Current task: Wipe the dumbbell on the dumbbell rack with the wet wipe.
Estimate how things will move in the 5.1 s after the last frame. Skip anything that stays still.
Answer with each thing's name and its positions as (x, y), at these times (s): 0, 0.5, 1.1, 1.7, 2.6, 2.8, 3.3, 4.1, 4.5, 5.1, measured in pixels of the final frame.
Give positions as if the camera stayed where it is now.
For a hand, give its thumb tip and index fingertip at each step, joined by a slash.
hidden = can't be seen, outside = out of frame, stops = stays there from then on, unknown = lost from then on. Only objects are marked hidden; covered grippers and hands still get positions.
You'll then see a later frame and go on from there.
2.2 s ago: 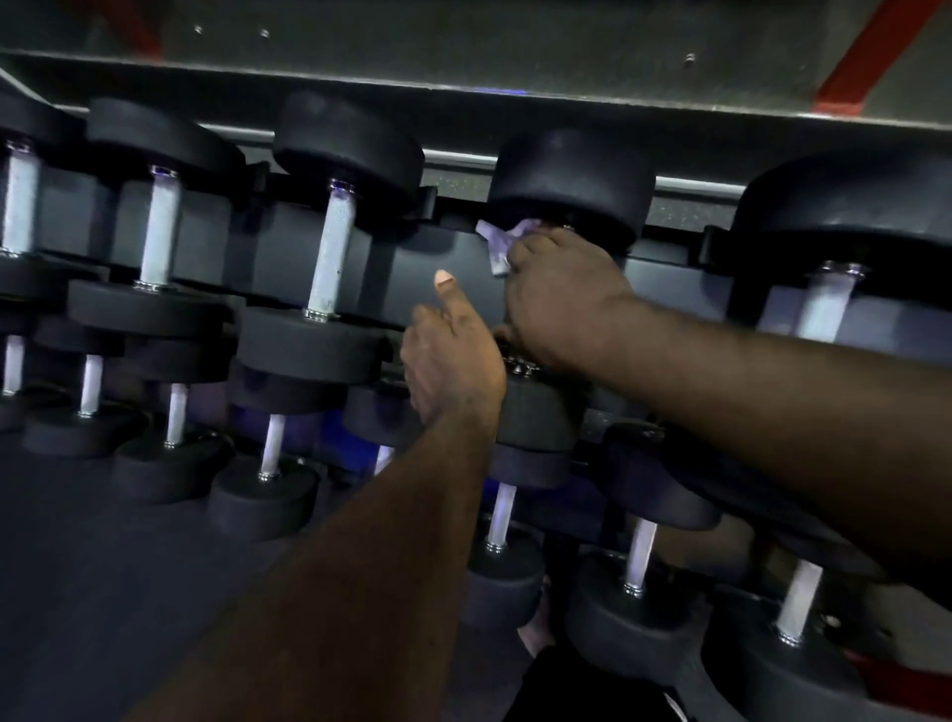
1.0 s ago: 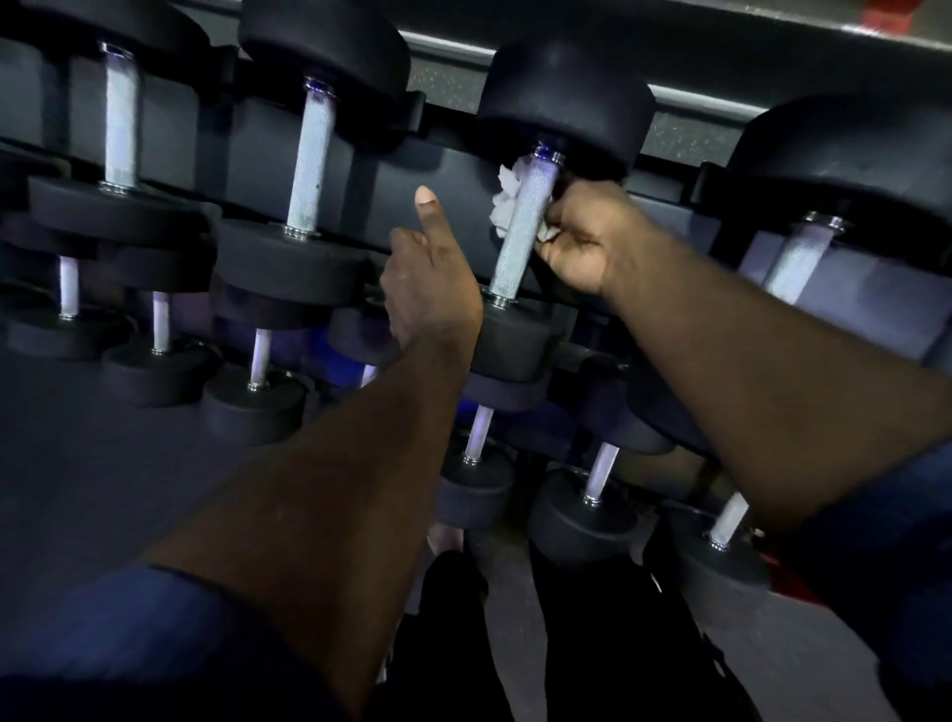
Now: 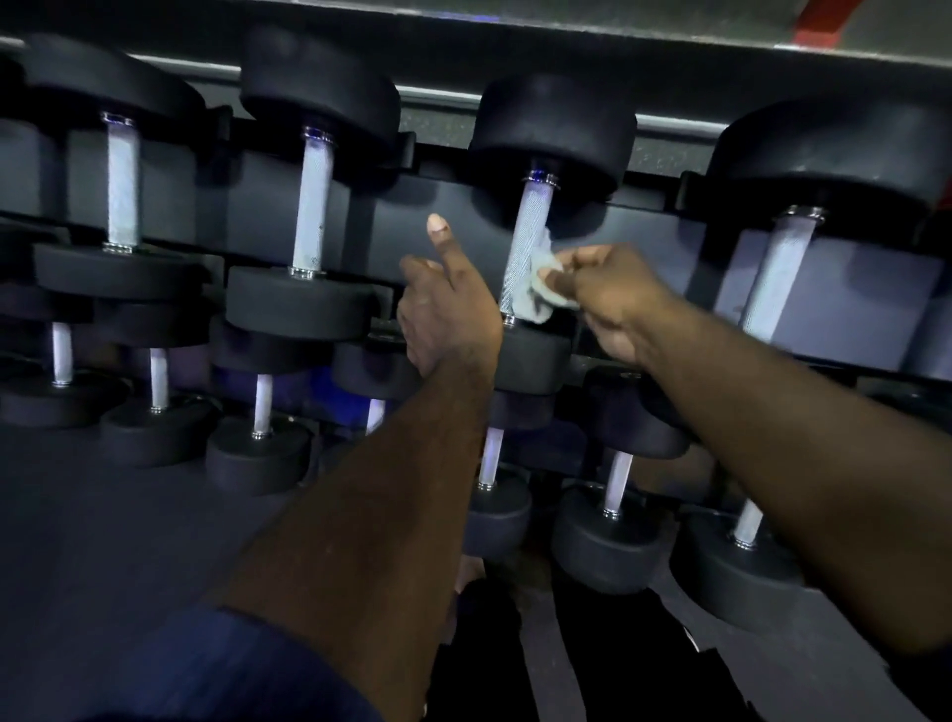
white wet wipe: (540, 283) (564, 217) (535, 312) (521, 192) hidden hidden (498, 260) (565, 236) (533, 236) (496, 267)
left hand: (429, 221)/(442, 263) (432, 222)/(445, 265) (431, 221)/(450, 268) (433, 220)/(448, 265) (432, 221)/(446, 264) (428, 222)/(446, 265) (438, 218)/(451, 265) (429, 229)/(452, 257) (433, 232)/(454, 259) (417, 283)/(395, 278)
right hand: (543, 286)/(540, 277) (554, 208)/(572, 208) (533, 322)/(516, 299) (525, 254)/(520, 254) (504, 306)/(525, 300) (502, 247)/(512, 246) (514, 310)/(492, 313) (577, 232)/(591, 228) (547, 263)/(551, 243) (513, 273)/(511, 256)

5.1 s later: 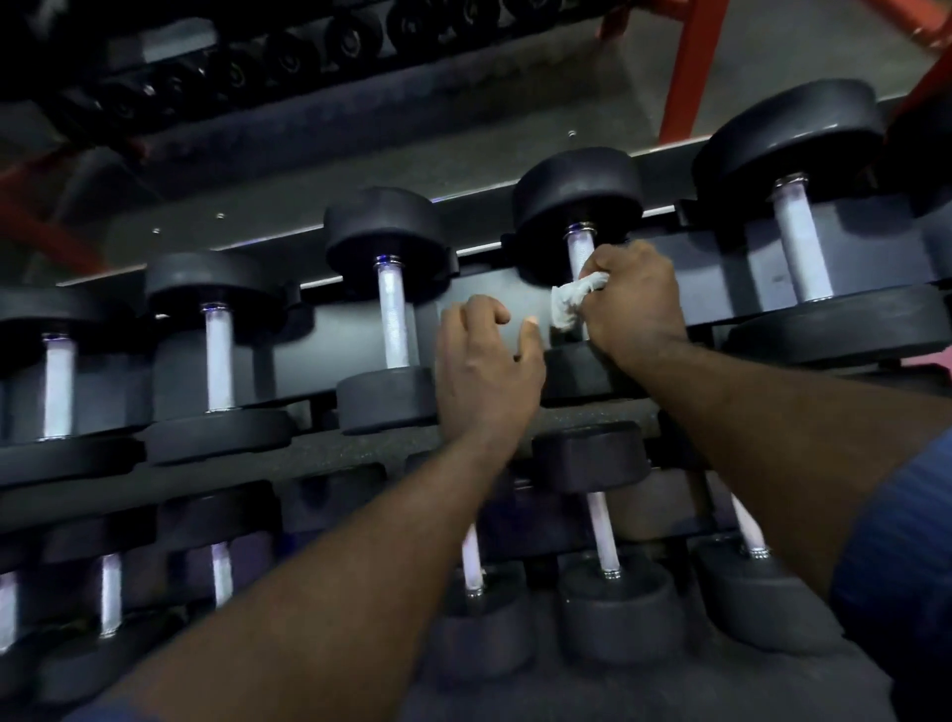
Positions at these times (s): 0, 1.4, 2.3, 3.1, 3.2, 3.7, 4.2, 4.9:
white wet wipe: (573, 299) (411, 363) (417, 365) (387, 331) (383, 326) (363, 303) (401, 311) (408, 332)
left hand: (526, 317)/(503, 322) (319, 351)/(327, 356) (326, 342)/(335, 347) (303, 300)/(302, 335) (304, 298)/(305, 333) (313, 296)/(314, 333) (314, 298)/(303, 333) (325, 291)/(315, 325)
right hand: (590, 297)/(583, 285) (419, 364)/(405, 350) (429, 366)/(414, 355) (357, 361)/(366, 364) (381, 356)/(377, 367) (376, 297)/(372, 294) (399, 318)/(403, 313) (403, 341)/(390, 331)

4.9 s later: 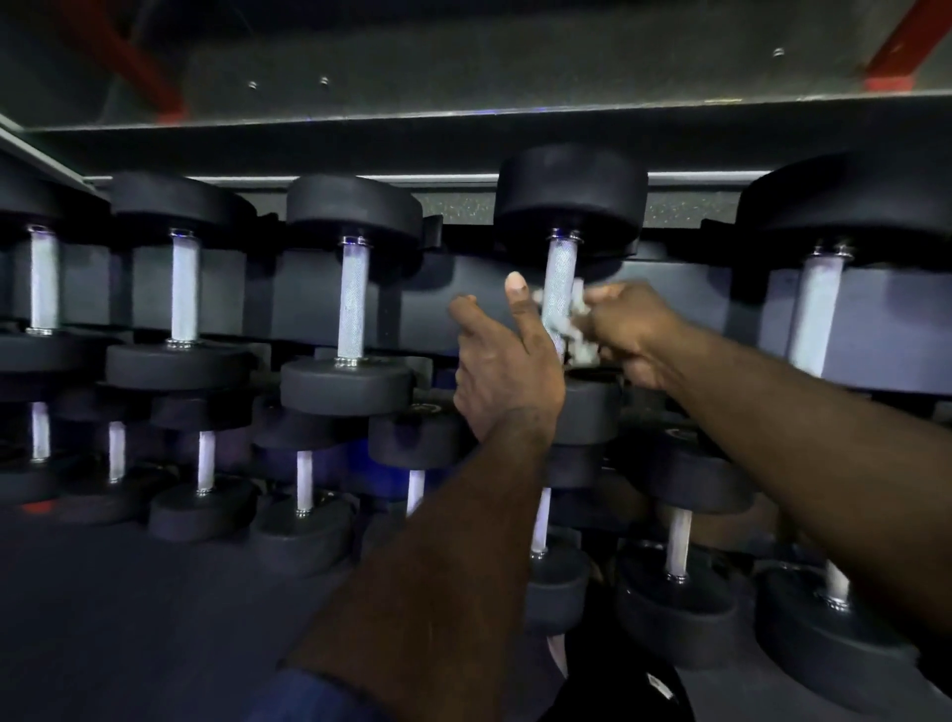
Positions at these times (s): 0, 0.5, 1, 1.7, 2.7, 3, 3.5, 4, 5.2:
white wet wipe: (571, 322) (513, 249) (580, 280) (581, 282) (566, 267) (543, 273) (521, 286) (528, 241) hidden
left hand: (516, 278)/(479, 300) (515, 279)/(487, 301) (515, 279)/(490, 302) (529, 279)/(506, 308) (531, 278)/(517, 318) (527, 279)/(513, 319) (483, 283)/(472, 306) stops
right hand: (563, 330)/(551, 316) (522, 263)/(515, 250) (573, 267)/(579, 259) (578, 272)/(573, 253) (592, 271)/(585, 257) (530, 321)/(538, 326) (536, 330)/(537, 325) (532, 299)/(540, 290) (523, 326)/(533, 322)

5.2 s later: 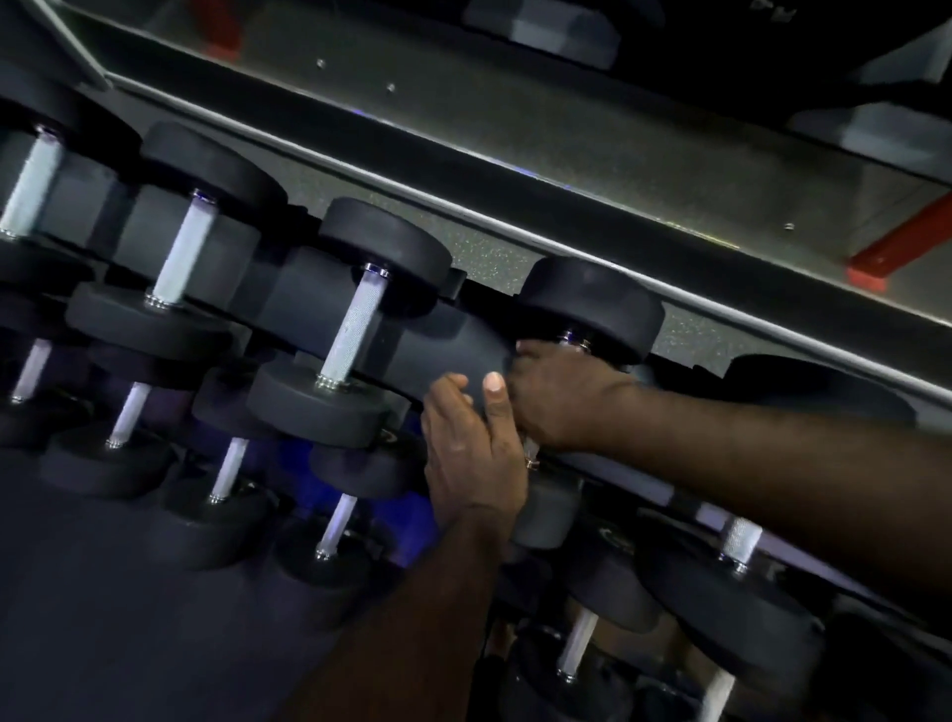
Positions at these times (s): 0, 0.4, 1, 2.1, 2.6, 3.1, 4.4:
white wet wipe: hidden (526, 413) (539, 400) (379, 359) (355, 382) (338, 371) hidden
left hand: (490, 375)/(472, 385) (492, 373)/(473, 383) (507, 372)/(486, 387) (261, 337)/(276, 328) (266, 330)/(278, 329) (252, 331)/(263, 322) (219, 283)/(257, 318)
right hand: (510, 409)/(519, 404) (526, 398)/(537, 397) (573, 445)/(534, 400) (384, 357)/(387, 332) (357, 395)/(362, 365) (339, 384)/(340, 379) (319, 370)/(303, 362)

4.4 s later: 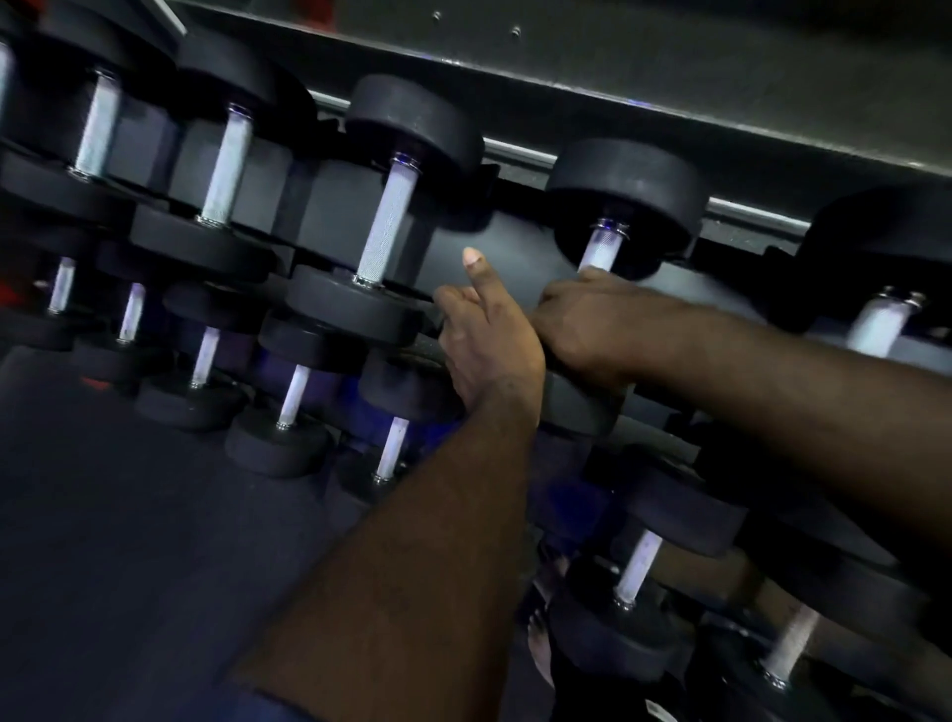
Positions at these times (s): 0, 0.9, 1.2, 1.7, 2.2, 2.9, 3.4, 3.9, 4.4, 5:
white wet wipe: hidden (597, 242) (577, 230) (583, 221) (640, 245) (581, 252) (561, 313) (585, 329) (587, 245) (532, 304)
left hand: (466, 255)/(488, 293) (483, 243)/(491, 291) (488, 241)/(489, 287) (481, 242)/(490, 290) (469, 246)/(486, 287) (469, 242)/(483, 287) (467, 241)/(477, 285) (462, 240)/(475, 276) (461, 243)/(470, 276) (472, 243)/(488, 291)
right hand: (553, 349)/(542, 341) (637, 302)/(593, 274) (599, 281)/(585, 238) (587, 279)/(588, 233) (627, 246)/(632, 242) (608, 269)/(572, 252) (581, 316)/(551, 311) (587, 335)/(585, 312) (606, 275)/(586, 262) (570, 337)/(546, 329)

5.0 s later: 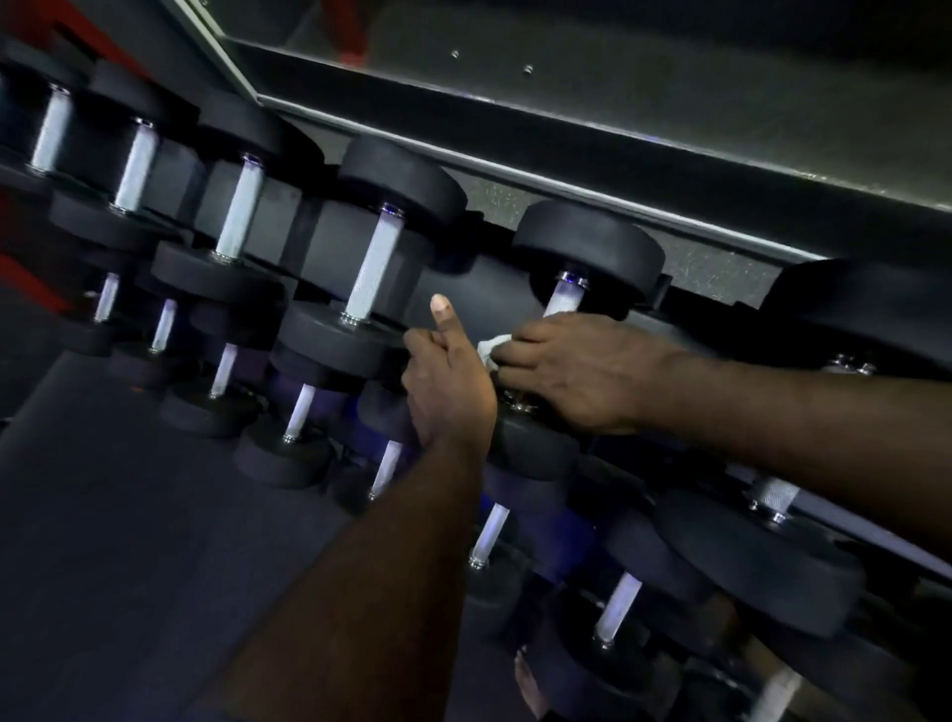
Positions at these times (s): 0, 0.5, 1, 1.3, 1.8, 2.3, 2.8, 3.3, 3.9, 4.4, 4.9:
white wet wipe: (494, 351) (521, 319) (534, 315) (538, 299) (546, 272) (544, 270) (574, 326) (560, 307) (543, 385) (520, 387) hidden
left hand: (433, 298)/(453, 338) (433, 300)/(450, 336) (444, 302)/(457, 338) (461, 305)/(456, 332) (466, 304)/(464, 335) (459, 303)/(463, 339) (462, 303)/(467, 344) (461, 309)/(473, 354) (464, 306)/(476, 352) (434, 297)/(458, 328) (431, 297)/(450, 320)
right hand: (526, 385)/(509, 375) (521, 365)/(526, 340) (538, 338)/(537, 323) (527, 338)/(537, 331) (513, 326)/(532, 298) (515, 323)/(525, 314) (583, 325)/(578, 309) (565, 310)/(559, 285) (547, 395)/(531, 379) (521, 392)/(516, 375) (504, 372)/(509, 367)

